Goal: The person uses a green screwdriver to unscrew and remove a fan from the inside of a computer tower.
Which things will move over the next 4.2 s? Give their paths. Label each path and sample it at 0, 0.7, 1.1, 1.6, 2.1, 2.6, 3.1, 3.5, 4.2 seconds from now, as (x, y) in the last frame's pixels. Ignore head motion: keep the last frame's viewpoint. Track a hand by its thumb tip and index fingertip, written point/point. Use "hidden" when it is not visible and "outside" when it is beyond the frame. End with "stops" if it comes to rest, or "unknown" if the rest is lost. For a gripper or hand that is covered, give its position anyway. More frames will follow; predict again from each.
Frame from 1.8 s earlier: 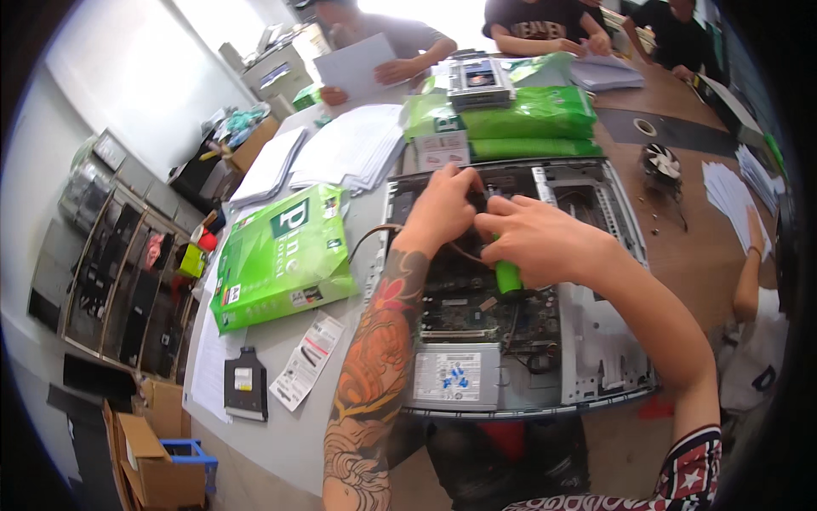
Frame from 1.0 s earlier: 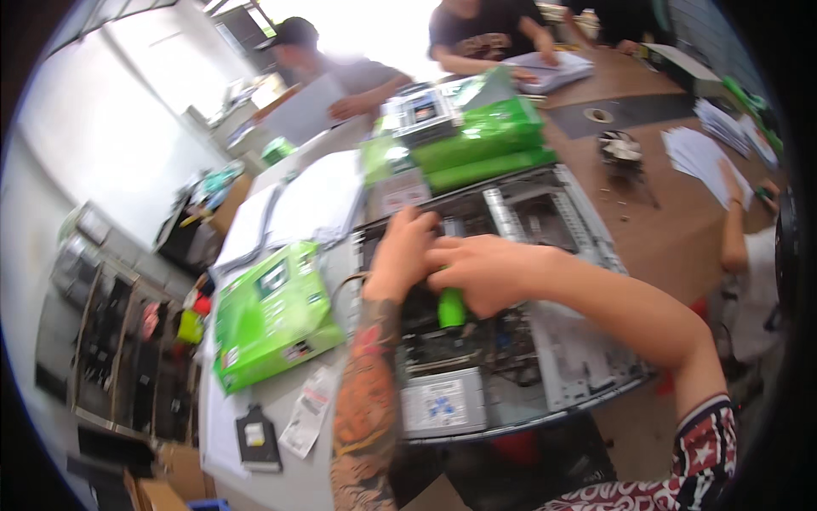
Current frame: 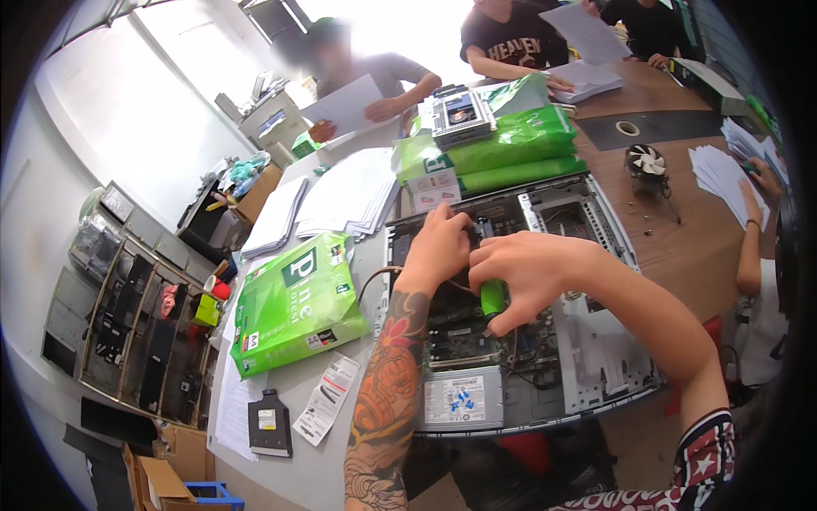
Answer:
green-handled screwdriver: (492, 286) (495, 289) (498, 290) (485, 295) (461, 291) (472, 290) (459, 295) (454, 297) (468, 303)
left hand: (464, 235)/(468, 225) (462, 235)/(468, 226) (464, 234)/(469, 225) (456, 238)/(466, 219) (449, 237)/(463, 215) stops
right hand: (501, 326)/(491, 292) (506, 331)/(497, 300) (503, 329)/(496, 301) (489, 338)/(492, 307) (469, 337)/(458, 287) (487, 330)/(466, 302) (474, 327)/(451, 284) (477, 325)/(456, 303) (492, 330)/(464, 315)

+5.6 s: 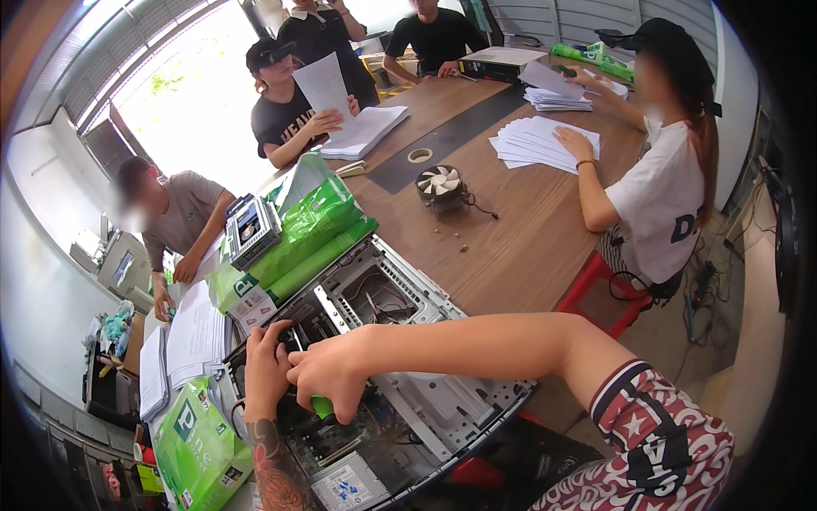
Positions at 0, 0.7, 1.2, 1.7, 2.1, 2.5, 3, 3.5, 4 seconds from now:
green-handled screwdriver: (319, 402) (322, 410) (324, 408) (337, 397) (335, 400) (334, 402) (338, 393) (329, 383) (331, 378)
right hand: (349, 414)/(322, 408) (352, 412)/(320, 404) (350, 406)/(324, 400) (360, 402)/(329, 396) (358, 400)/(335, 399) (355, 404)/(332, 402) (360, 396)/(335, 401) (362, 386)/(334, 390) (362, 386)/(336, 387)

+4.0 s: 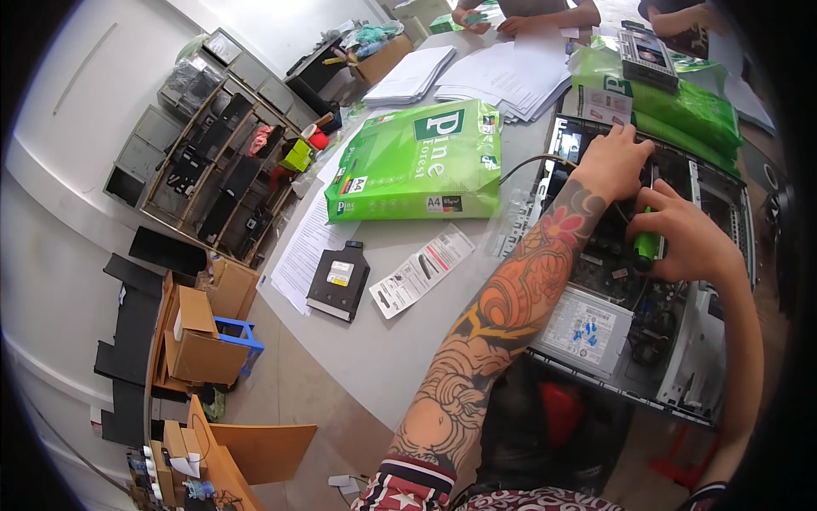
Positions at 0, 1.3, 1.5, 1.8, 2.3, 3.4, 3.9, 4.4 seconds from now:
green-handled screwdriver: (647, 235) (648, 218) stops
left hand: (634, 180)/(644, 154) (601, 151)/(625, 144) (599, 153)/(625, 147) (597, 152)/(624, 144) (600, 154)/(625, 142) (608, 160)/(631, 148) stops
right hand: (653, 268)/(641, 245) (635, 175)/(641, 173) (637, 186)/(641, 182) (645, 176)/(650, 175) (653, 174)/(655, 171) unknown

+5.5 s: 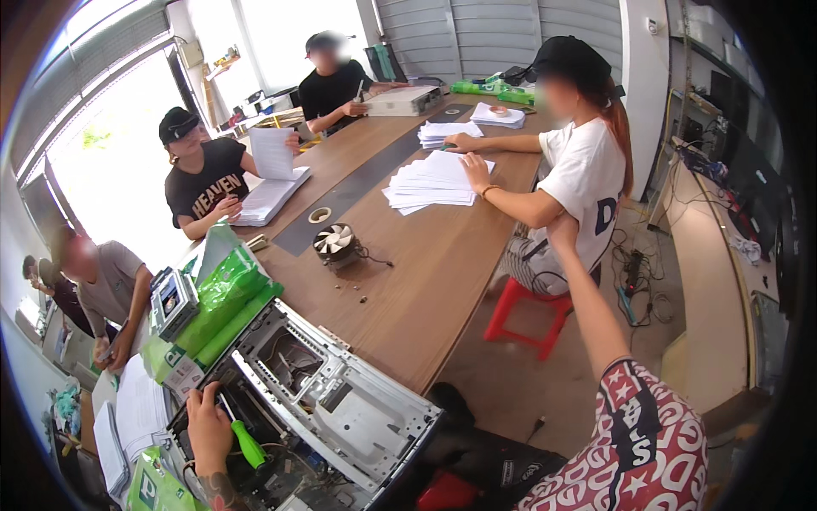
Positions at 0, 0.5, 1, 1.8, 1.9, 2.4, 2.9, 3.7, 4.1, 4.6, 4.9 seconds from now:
left hand: (218, 411)/(216, 385) (215, 412)/(214, 387) (210, 409)/(205, 384) (212, 418)/(209, 393) (212, 418)/(205, 393) (218, 415)/(203, 390) (215, 418)/(201, 393) (216, 419)/(212, 400) (221, 412)/(215, 393) stops
right hand: (549, 206)/(556, 194) (456, 283)/(456, 279) (233, 408)/(231, 399) (225, 407)/(220, 394) (222, 418)/(216, 405) (221, 421)/(214, 407) (220, 420)/(213, 407) (224, 413)/(225, 403) (225, 404)/(225, 387) (234, 392)/(233, 384) (232, 385)/(233, 380)

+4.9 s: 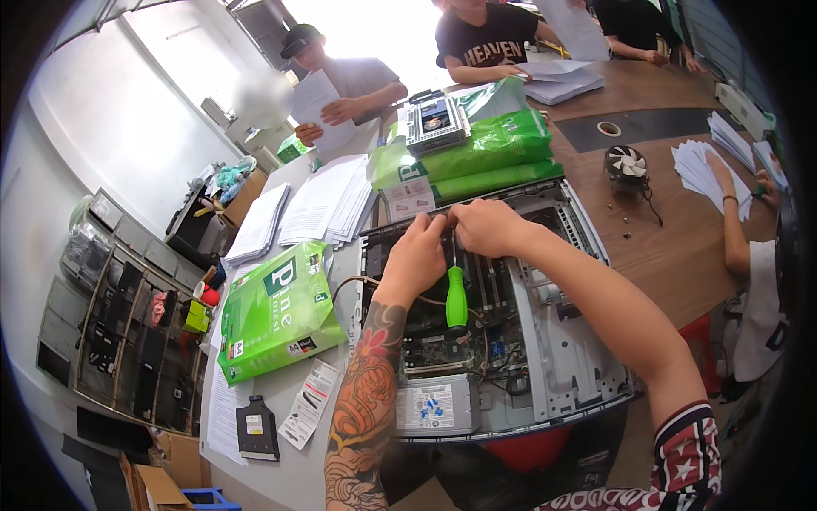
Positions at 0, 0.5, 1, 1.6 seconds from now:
left hand: (437, 243)/(444, 225) (437, 246)/(441, 227) (429, 262)/(429, 226) (430, 262)/(431, 224)
right hand: (460, 230)/(462, 225) (457, 236)/(459, 228) (443, 257)/(442, 230) (446, 254)/(443, 226)

